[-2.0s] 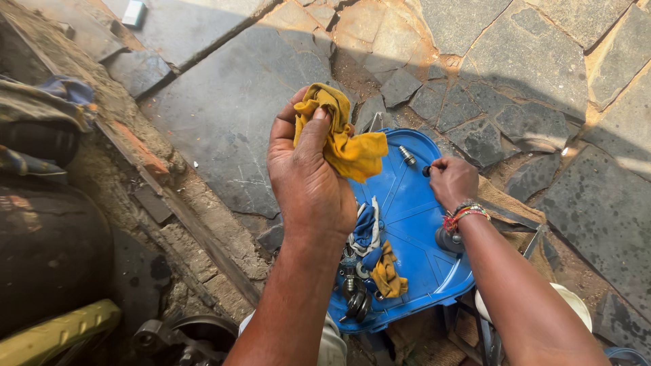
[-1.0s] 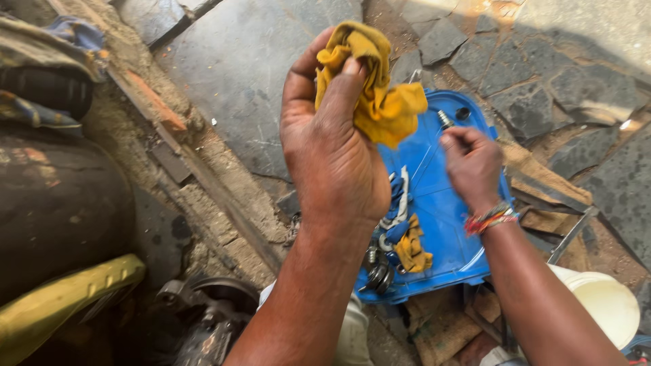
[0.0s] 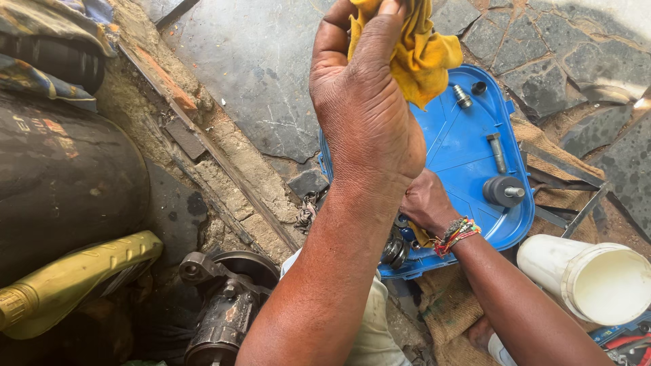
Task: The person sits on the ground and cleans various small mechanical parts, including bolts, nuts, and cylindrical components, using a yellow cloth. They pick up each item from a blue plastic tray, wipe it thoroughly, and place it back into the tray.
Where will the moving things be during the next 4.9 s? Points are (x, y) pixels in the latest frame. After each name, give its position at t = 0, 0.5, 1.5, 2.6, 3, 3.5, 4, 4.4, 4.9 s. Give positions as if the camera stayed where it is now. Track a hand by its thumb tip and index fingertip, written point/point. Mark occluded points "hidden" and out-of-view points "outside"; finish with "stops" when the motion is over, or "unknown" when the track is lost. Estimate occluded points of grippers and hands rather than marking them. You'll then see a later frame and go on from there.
yellow cloth: (415, 51) (429, 59) (548, 88) (613, 213) (560, 187) (588, 192) (582, 207) (521, 176) (581, 222)
threaded metal fitting: hidden hidden (531, 177) (569, 185) (584, 189) (581, 199) (580, 200) (580, 201) (572, 233)
dark metal sleeve nut: hidden hidden (559, 178) hidden hidden (598, 205) hidden hidden hidden
left hand: (389, 14)/(380, 16) (402, 16)/(396, 21) (547, 92)/(543, 66) (615, 217)/(623, 204) (573, 189)/(569, 175) (614, 198)/(606, 184) (581, 207)/(584, 185) (530, 167)/(539, 171) (591, 263)/(559, 229)
right hand: (382, 193)/(381, 174) (393, 186)/(397, 166) (559, 190)/(554, 160) (597, 198)/(558, 214) (582, 205)/(580, 178) (634, 186)/(585, 177) (621, 191)/(560, 178) (551, 206)/(557, 162) (566, 222)/(557, 205)

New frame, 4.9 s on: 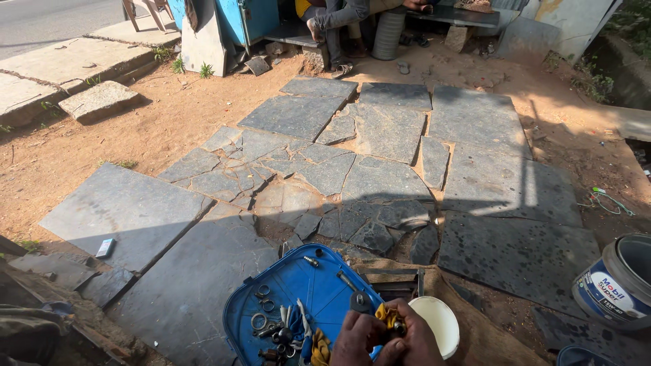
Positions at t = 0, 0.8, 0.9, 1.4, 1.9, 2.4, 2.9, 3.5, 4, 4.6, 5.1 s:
yellow cloth: (388, 316) outside outside (406, 365) (380, 320) (360, 305) (360, 285) (352, 285) (385, 275) (389, 293) (387, 239)
threaded metal fitting: (396, 327) outside outside hidden hidden hidden hidden hidden (355, 284) (349, 286) (340, 265)
dark metal sleeve nut: hidden hidden hidden hidden hidden hidden hidden hidden (363, 283) (358, 287) (349, 266)
left hand: (397, 338)/(379, 326) outside outside (400, 363)/outside (367, 318)/(371, 323) (354, 315)/(347, 317) (363, 307)/(354, 287) (359, 266)/(353, 266) (348, 285)/(347, 274) (339, 282)/(338, 273) (335, 272)/(333, 262)
right hand: (386, 321)/(378, 313) outside/(408, 358) (417, 364)/(414, 354) (406, 351)/(402, 357) (372, 306)/(372, 315) (371, 286)/(359, 284) (381, 266)/(358, 277) (354, 287)/(347, 268) (393, 276)/(389, 261) (401, 304)/(391, 271) (399, 259)/(394, 229)

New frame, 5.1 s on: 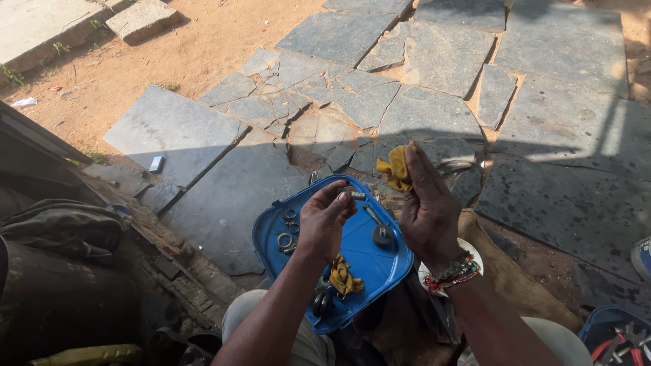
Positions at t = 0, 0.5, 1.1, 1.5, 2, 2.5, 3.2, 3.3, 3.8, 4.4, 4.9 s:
yellow cloth: (396, 169) (377, 204) (381, 209) (394, 209) (398, 213) (394, 217) (397, 211) (394, 214) (417, 216) (401, 207) (398, 214)
threaded metal fitting: (351, 194) (368, 205) (369, 203) (369, 202) hidden hidden (372, 206) (372, 205) (376, 204) (378, 199) (351, 205)
left hand: (344, 201)/(344, 191) (369, 202)/(370, 195) (372, 199)/(376, 208) (377, 202)/(373, 198) (372, 201)/(372, 199) (370, 202)/(367, 196) (376, 208)/(376, 208) (377, 202)/(379, 212) (379, 207)/(374, 201) (352, 189)/(367, 197) (340, 181)/(348, 188)
right hand: (407, 191)/(404, 159) (377, 205)/(377, 197) (382, 212)/(382, 199) (390, 200)/(386, 203) (390, 214)/(393, 208) (389, 217)/(383, 210) (395, 216)/(390, 198) (395, 221)/(387, 202) (427, 202)/(415, 200) (399, 203)/(400, 199) (404, 208)/(399, 206)

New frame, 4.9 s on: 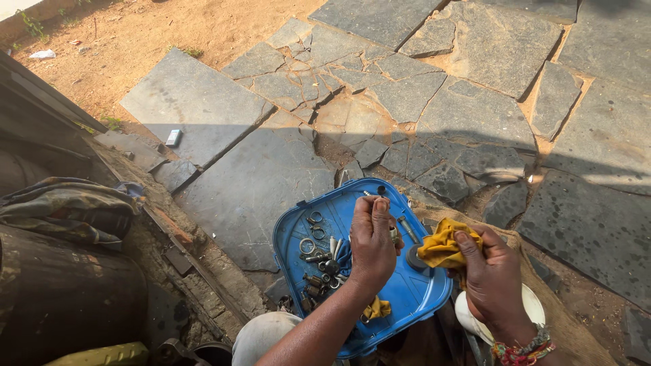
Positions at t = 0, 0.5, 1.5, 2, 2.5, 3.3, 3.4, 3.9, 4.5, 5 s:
yellow cloth: (447, 245) (422, 268) (421, 234) (428, 237) (429, 246) (426, 244) (429, 249) (438, 249) (446, 244) (483, 250)
threaded metal fitting: (394, 234) (402, 223) hidden hidden hidden hidden hidden hidden hidden (445, 238)
left hand: (384, 203)/(390, 211) (410, 221)/(404, 225) (425, 236)/(412, 236) (413, 226)/(416, 240) (414, 228)/(421, 244) (416, 236)/(420, 250) (424, 244)/(418, 246) (419, 234)/(430, 261) (441, 238)/(439, 251) (430, 232)/(435, 237)
right hand: (456, 240)/(448, 234) (409, 271)/(405, 248) (433, 222)/(424, 226) (436, 222)/(433, 224) (431, 229)/(434, 231) (434, 227)/(430, 235) (438, 223)/(426, 235) (441, 240)/(442, 233) (450, 233)/(438, 232) (491, 233)/(477, 227)

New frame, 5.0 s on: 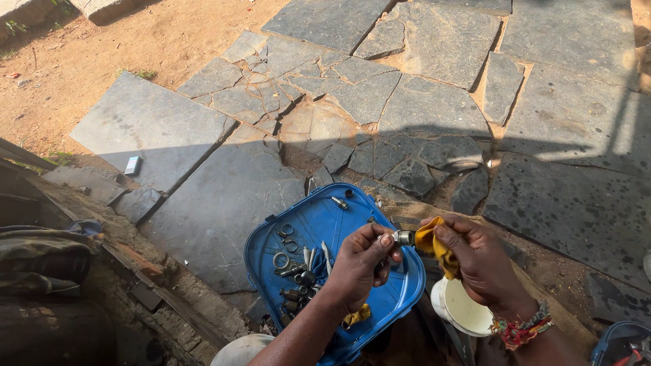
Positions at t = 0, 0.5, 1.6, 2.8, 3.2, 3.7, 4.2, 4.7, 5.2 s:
yellow cloth: (437, 244) (417, 264) (439, 288) (414, 262) (427, 247) (400, 239) (402, 251) (413, 245) (403, 238)
threaded metal fitting: (401, 238) (395, 242) (410, 257) (359, 232) hidden hidden hidden hidden hidden
dark metal sleeve nut: hidden hidden (422, 261) (414, 237) (419, 231) (422, 226) (424, 227) (426, 228) (424, 234)
left hand: (387, 235)/(393, 239) (384, 234)/(388, 243) (403, 242)/(401, 259) (345, 221)/(349, 229) (432, 251)/(417, 247) (396, 235)/(393, 237) (383, 239)/(383, 226) (417, 248)/(410, 229) (406, 243)/(407, 236)
right hand: (442, 227)/(430, 223) (411, 252)/(410, 244) (431, 258)/(422, 255) (414, 237)/(406, 228) (442, 232)/(436, 210) (431, 232)/(427, 222) (432, 236)/(417, 232) (435, 229)/(426, 220) (425, 231)/(416, 227)

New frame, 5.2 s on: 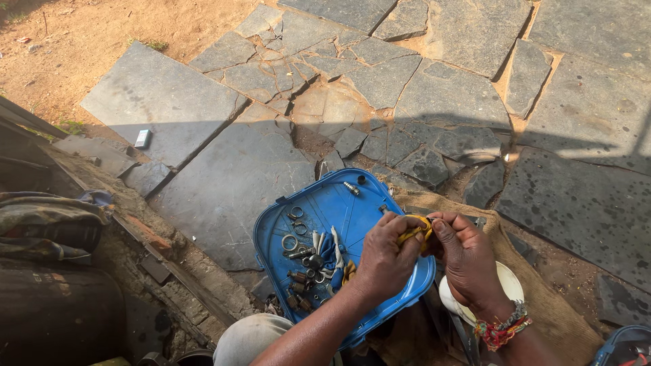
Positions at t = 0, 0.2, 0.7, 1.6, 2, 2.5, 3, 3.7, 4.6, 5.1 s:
yellow cloth: (415, 231) (414, 233) (413, 241) (428, 254) (409, 226) (404, 228) (402, 224) (398, 236) (381, 220) (363, 211)
dark metal sleeve nut: (436, 227) (435, 230) (432, 236) (429, 234) (428, 233) (435, 225) (423, 230) (406, 238) (400, 247) (405, 239)
left hand: (418, 235)/(419, 228) (416, 233)/(420, 230) (421, 235)/(430, 235) (431, 267)/(436, 257) (422, 246)/(425, 238) (410, 226)/(410, 224) (408, 227)/(399, 230) (396, 221)/(396, 226) (363, 206)/(374, 209) (339, 199)/(348, 199)
right hand: (438, 225)/(428, 219) (439, 224)/(423, 228) (439, 246)/(435, 226) (438, 238)/(428, 243) (433, 242)/(424, 226) (438, 235)/(431, 216) (414, 247)/(414, 223) (406, 249)/(405, 226) (396, 258)/(398, 238) (404, 251)/(406, 233)

